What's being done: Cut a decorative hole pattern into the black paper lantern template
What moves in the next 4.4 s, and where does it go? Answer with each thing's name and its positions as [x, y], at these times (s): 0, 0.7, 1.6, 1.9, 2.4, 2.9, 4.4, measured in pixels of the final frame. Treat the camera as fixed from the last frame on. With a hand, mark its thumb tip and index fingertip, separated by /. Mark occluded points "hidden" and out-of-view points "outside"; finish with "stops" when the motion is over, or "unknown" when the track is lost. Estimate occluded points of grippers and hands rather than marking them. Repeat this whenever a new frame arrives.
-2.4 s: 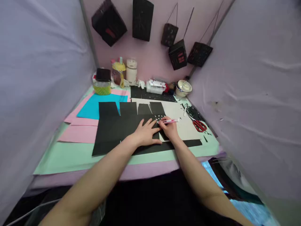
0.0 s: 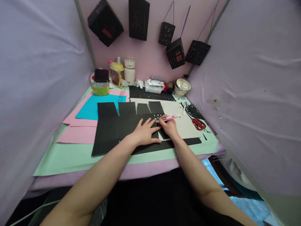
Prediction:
black paper lantern template: [129, 125] [129, 125] [129, 125] [129, 125] [129, 125] [133, 122] [143, 101]
pink craft knife pen: [169, 119] [164, 126] [176, 113] [178, 115] [174, 117] [178, 115] hidden
right hand: [160, 119]/[160, 120] [158, 123]/[155, 118] [173, 109]/[172, 107] [172, 111]/[173, 110] [172, 112]/[171, 111] [170, 113]/[174, 112] unknown

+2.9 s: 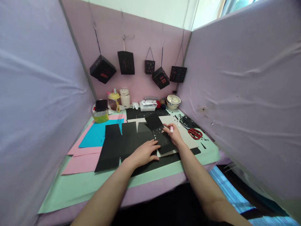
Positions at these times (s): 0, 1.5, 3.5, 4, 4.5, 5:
black paper lantern template: [132, 143] [139, 122] [143, 120] stops
left hand: [159, 159]/[161, 146] [145, 134]/[146, 133] [145, 133]/[144, 131] stops

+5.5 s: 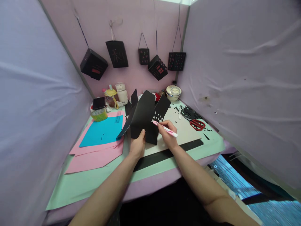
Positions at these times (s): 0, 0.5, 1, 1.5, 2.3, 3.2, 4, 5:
black paper lantern template: [141, 116] [140, 116] [140, 117] [140, 119] [141, 118] [141, 121] [140, 124] [140, 121]
pink craft knife pen: [165, 129] [165, 129] [164, 129] [166, 128] [165, 129] [166, 126] [161, 129] [178, 124]
left hand: [144, 129]/[139, 123] [144, 129]/[140, 124] [143, 129]/[141, 125] [144, 129]/[145, 127] [144, 129]/[143, 126] [148, 132]/[147, 130] unknown
right hand: [159, 125]/[160, 126] [158, 125]/[160, 126] [158, 125]/[159, 127] [160, 124]/[161, 126] [159, 126]/[160, 127] [159, 124]/[160, 121] [157, 126]/[156, 124] [175, 119]/[176, 118]

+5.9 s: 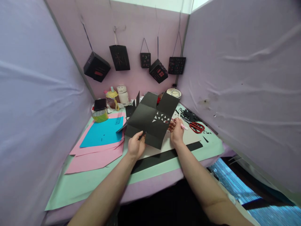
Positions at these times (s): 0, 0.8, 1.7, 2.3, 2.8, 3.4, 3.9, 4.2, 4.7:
black paper lantern template: [142, 119] [132, 121] [128, 136] [126, 139] stops
pink craft knife pen: [181, 125] [173, 126] [173, 122] [166, 122] [165, 123] [162, 125] stops
left hand: [142, 131]/[143, 128] [109, 126]/[89, 120] [168, 151]/[159, 136] [173, 150]/[160, 137] stops
right hand: [175, 118]/[174, 120] [167, 123]/[171, 122] [169, 119]/[166, 119] [158, 122]/[159, 123] [158, 125]/[159, 126] [157, 128]/[158, 129] stops

